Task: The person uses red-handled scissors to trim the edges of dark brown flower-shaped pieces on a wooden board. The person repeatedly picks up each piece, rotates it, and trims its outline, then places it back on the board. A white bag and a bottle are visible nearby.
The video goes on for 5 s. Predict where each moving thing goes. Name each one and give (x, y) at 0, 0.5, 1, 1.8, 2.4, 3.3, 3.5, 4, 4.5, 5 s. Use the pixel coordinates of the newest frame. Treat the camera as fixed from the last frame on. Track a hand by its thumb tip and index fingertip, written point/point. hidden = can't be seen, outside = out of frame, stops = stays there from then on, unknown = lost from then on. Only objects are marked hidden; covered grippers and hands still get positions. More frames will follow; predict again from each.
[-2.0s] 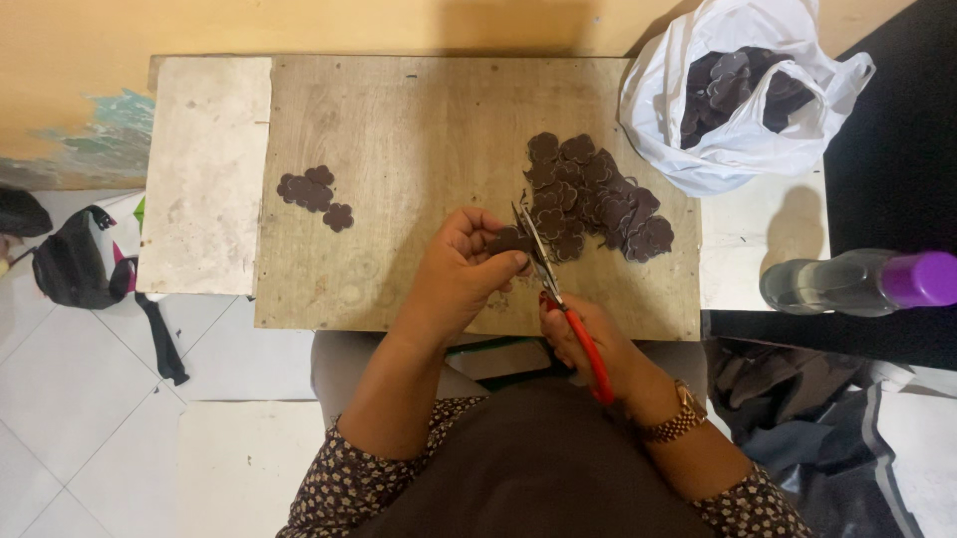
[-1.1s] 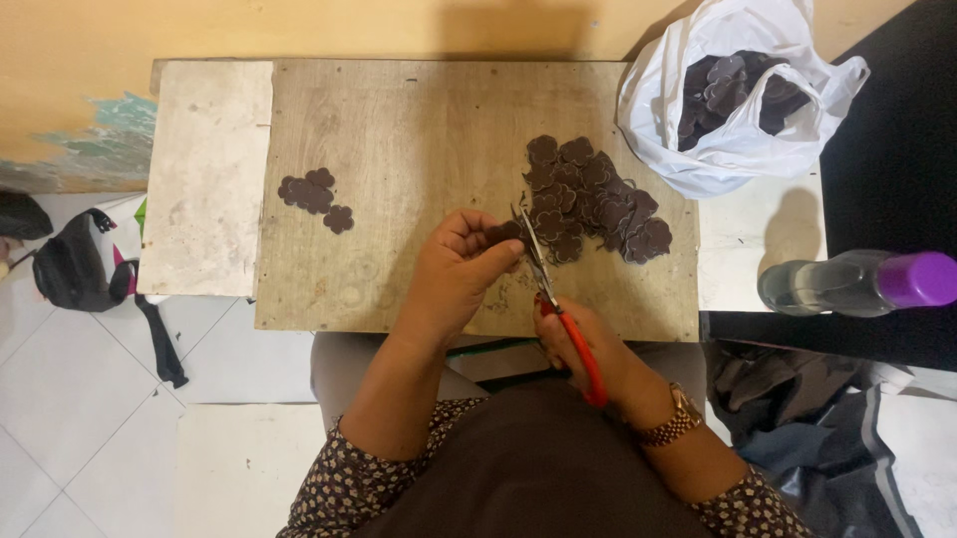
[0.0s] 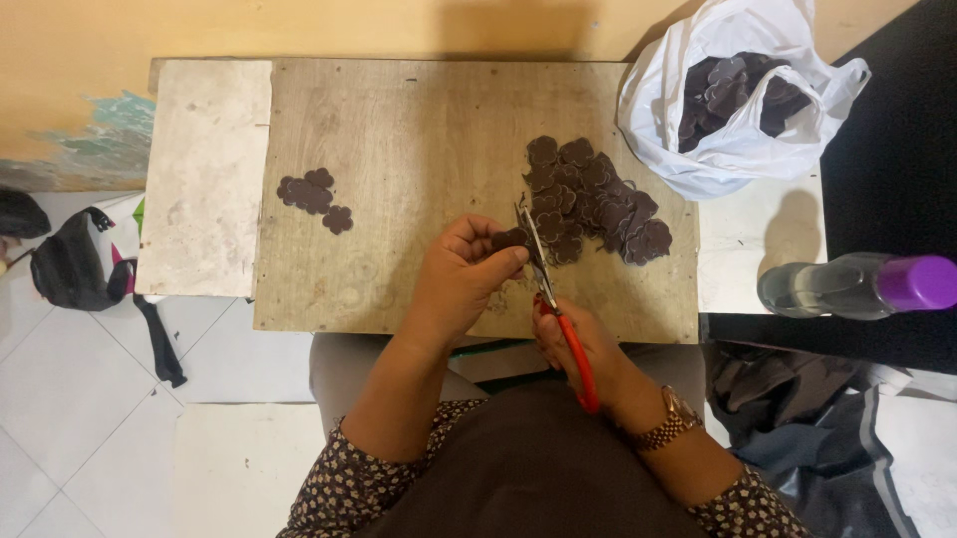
dark brown flower-shaped piece: (510, 242) (507, 246) (501, 252) (503, 253) (503, 251) (509, 256) (511, 259) stops
left hand: (519, 252)/(511, 238) (514, 257)/(506, 236) (511, 261)/(496, 235) (511, 265)/(489, 236) (509, 262)/(486, 238) (510, 261)/(497, 243) (516, 265)/(501, 245) (528, 271)/(520, 263) (523, 271)/(516, 264) (521, 271)/(514, 256)
right hand: (544, 315)/(541, 338) (540, 326)/(541, 342) (537, 329)/(541, 342) (539, 337)/(542, 345) (539, 334)/(544, 348) (543, 338)/(544, 348) (541, 342)/(544, 344) (553, 349)/(534, 340) (562, 351)/(545, 351) (546, 358)/(537, 338)

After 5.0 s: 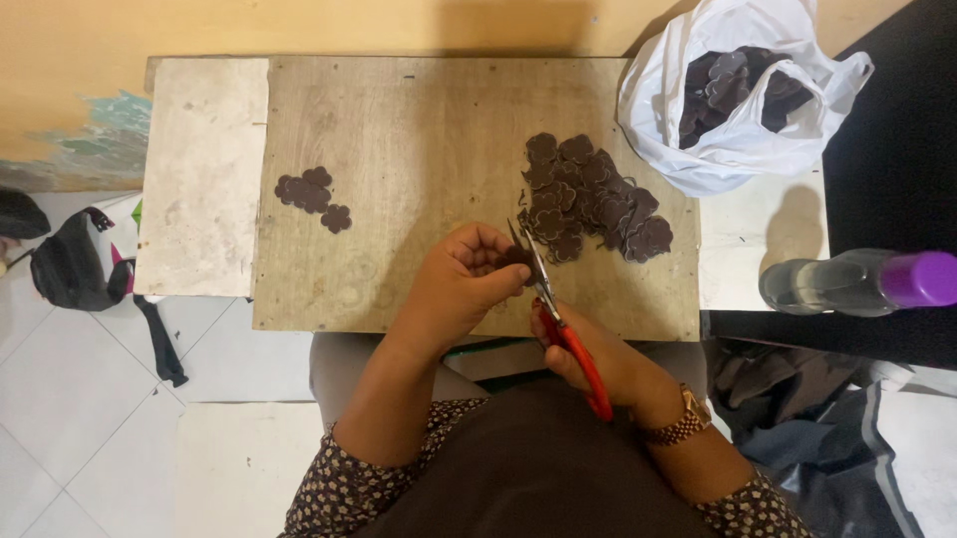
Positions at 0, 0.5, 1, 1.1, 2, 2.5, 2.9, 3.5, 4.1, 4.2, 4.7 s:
dark brown flower-shaped piece: (516, 263) (513, 259) (527, 263) (528, 263) (517, 265) (528, 263) (535, 268) (542, 267) (539, 266) (537, 266) (529, 269)
left hand: (521, 269)/(513, 255) (519, 267)/(501, 239) (532, 269)/(521, 254) (532, 269)/(525, 259) (520, 270)/(500, 252) (531, 266)/(522, 257) (538, 267)/(537, 263) (540, 266)/(535, 258) (533, 255)/(536, 248) (532, 254)/(535, 250) (524, 254)/(529, 251)
right hand: (547, 357)/(537, 336) (551, 351)/(549, 341) (557, 353)/(535, 330) (559, 350)/(533, 329) (565, 354)/(550, 347) (564, 349)/(543, 332) (570, 347)/(537, 334) (559, 330)/(551, 333) (556, 323)/(554, 333) stops

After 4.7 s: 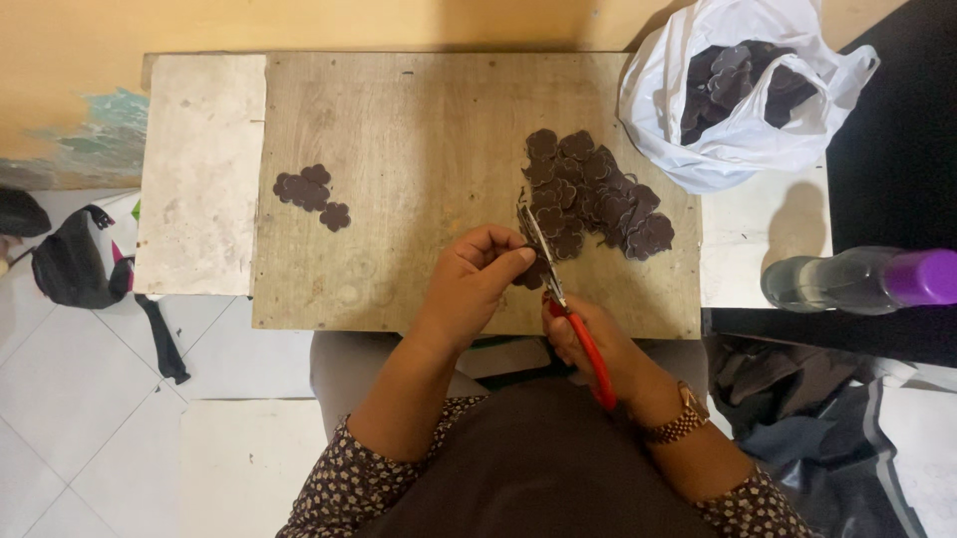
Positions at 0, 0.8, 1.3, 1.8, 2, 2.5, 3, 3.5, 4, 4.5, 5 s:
dark brown flower-shaped piece: (529, 267) (514, 271) (514, 268) (512, 269) (507, 266) (499, 255) (494, 243) (502, 235) (502, 242) (518, 246) (521, 244)
left hand: (524, 252)/(529, 250) (512, 255)/(513, 256) (508, 248)/(516, 251) (507, 249)/(513, 253) (507, 248)/(512, 253) (503, 247)/(506, 248) (501, 246)/(505, 234) (501, 245)/(506, 219) (509, 250)/(508, 240) (524, 251)/(515, 247) (530, 246)/(517, 247)
right hand: (553, 320)/(552, 335) (547, 323)/(552, 342) (546, 320)/(550, 341) (544, 321)/(550, 343) (544, 322)/(548, 342) (542, 322)/(548, 346) (547, 309)/(552, 339) (557, 293)/(557, 316) (543, 345)/(530, 329) (542, 334)/(535, 333) (546, 312)/(534, 330)

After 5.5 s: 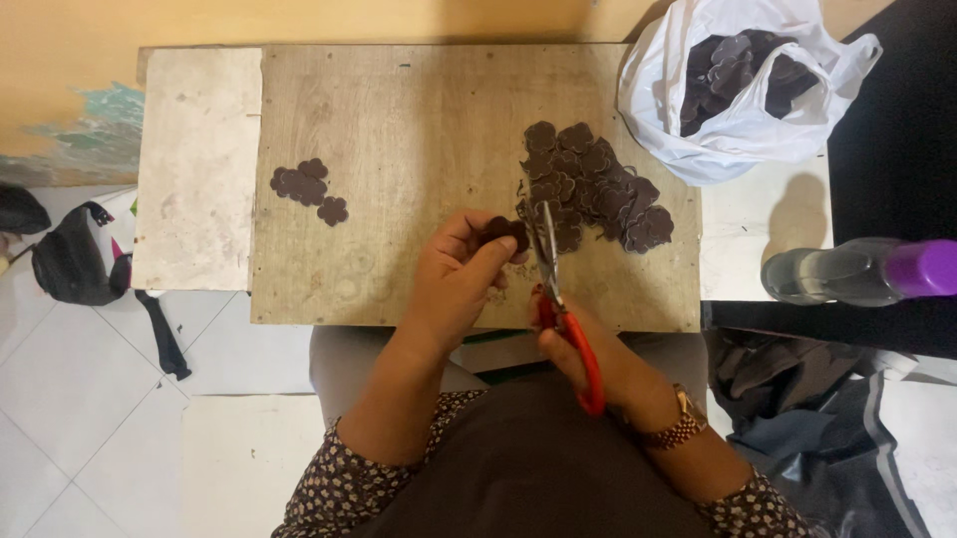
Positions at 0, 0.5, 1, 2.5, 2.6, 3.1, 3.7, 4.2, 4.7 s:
dark brown flower-shaped piece: (504, 236) (508, 241) (509, 241) (516, 251) (515, 253) (519, 258) (513, 255) (523, 259) (521, 265)
left hand: (508, 242)/(509, 231) (512, 254)/(496, 223) (514, 254)/(495, 222) (517, 261)/(509, 246) (517, 262)/(510, 252) (521, 265)/(521, 259) (523, 262)/(521, 256) (527, 266)/(529, 264) (530, 268)/(528, 264)
right hand: (538, 338)/(532, 327) (538, 348)/(536, 334) (544, 342)/(536, 333) (555, 348)/(543, 341) (555, 349)/(544, 342) (557, 353)/(540, 340) (559, 348)/(545, 343) (557, 350)/(535, 332) (561, 351)/(542, 339)

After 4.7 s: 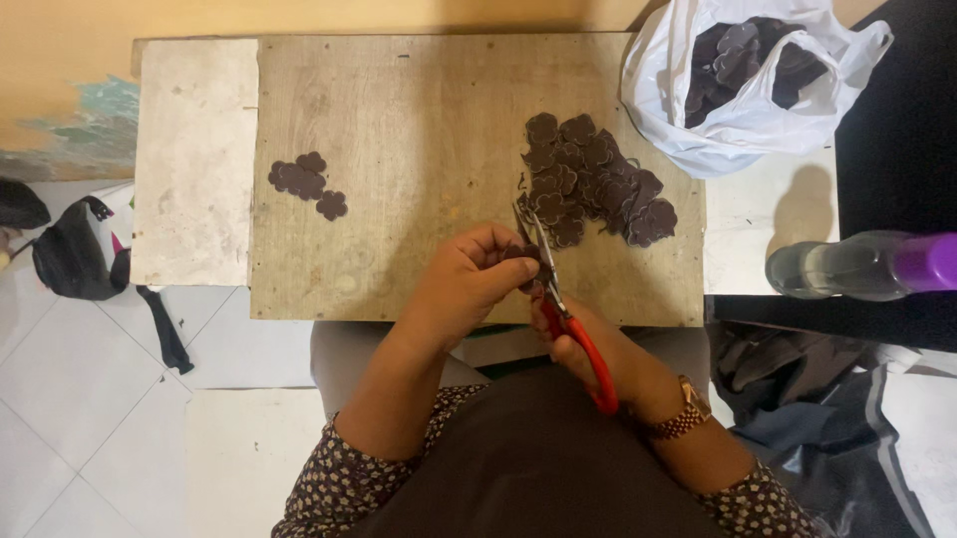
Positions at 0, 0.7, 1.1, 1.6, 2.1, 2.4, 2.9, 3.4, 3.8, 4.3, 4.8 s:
red-handled scissors: (561, 308) (564, 306) (563, 309) (565, 308) (606, 263) (633, 250) (643, 242) (663, 258) (672, 252) stops
dark brown flower-shaped piece: (522, 260) (536, 264) (540, 270) (538, 273) (528, 253) (513, 241) (308, 183) stops
left hand: (531, 263)/(530, 259) (537, 265)/(529, 256) (535, 266)/(533, 263) (529, 262)/(527, 258) (519, 257)/(523, 228) (506, 238)/(511, 216) (320, 160)/(280, 147) (387, 184)/(321, 153) (569, 215)/(527, 157) (571, 203)/(542, 169) (543, 185)/(533, 177)
right hand: (562, 347)/(543, 334) (560, 339)/(548, 332) (561, 346)/(540, 328) (557, 328)/(550, 335) (596, 264)/(584, 286) (627, 242)/(606, 263) (639, 230)/(611, 258) (641, 245)/(621, 261) (655, 232)/(631, 250) (635, 227)/(629, 247) (636, 227)/(627, 254)

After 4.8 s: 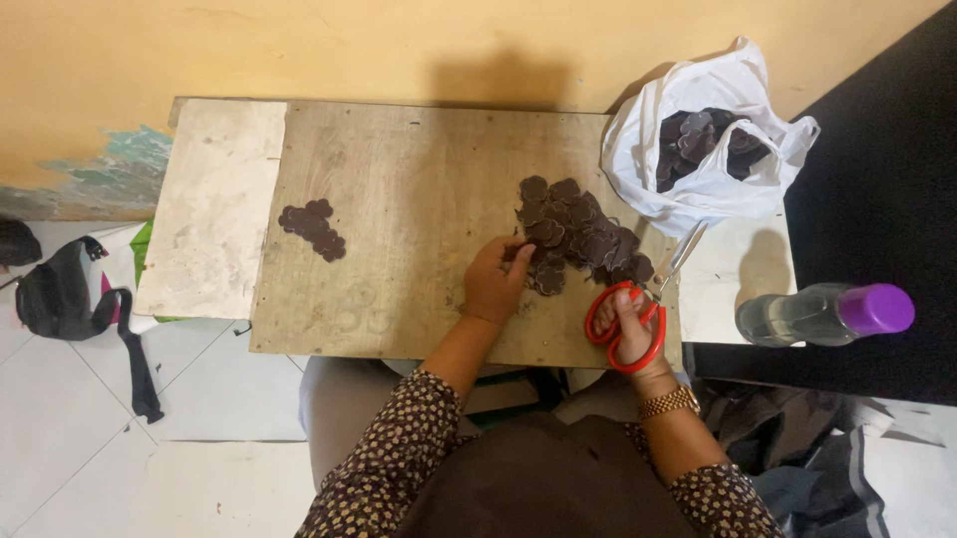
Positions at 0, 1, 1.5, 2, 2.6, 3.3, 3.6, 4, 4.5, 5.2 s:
red-handled scissors: (652, 296) (654, 298) (640, 294) (616, 234) (588, 313) (560, 342) stops
dark brown flower-shaped piece: (517, 251) (520, 261) (524, 288) (519, 259) (519, 263) (528, 268) (525, 271) (521, 270) stops
left hand: (534, 237)/(525, 230) (506, 265)/(504, 261) (505, 280)/(522, 273) (489, 257)/(494, 230) (499, 262)/(518, 253) (526, 282)/(514, 238) (528, 283)/(495, 224) (526, 281)/(488, 224) (527, 280)/(489, 224) (518, 280)/(485, 228)
right hand: (618, 278)/(611, 302) (618, 280)/(612, 304) (600, 281)/(583, 299) (547, 264)/(571, 256) (540, 343)/(553, 331) (515, 380)/(526, 354) (517, 379)/(527, 351) (520, 380)/(529, 345) (521, 378)/(532, 356) (551, 359)/(539, 366)

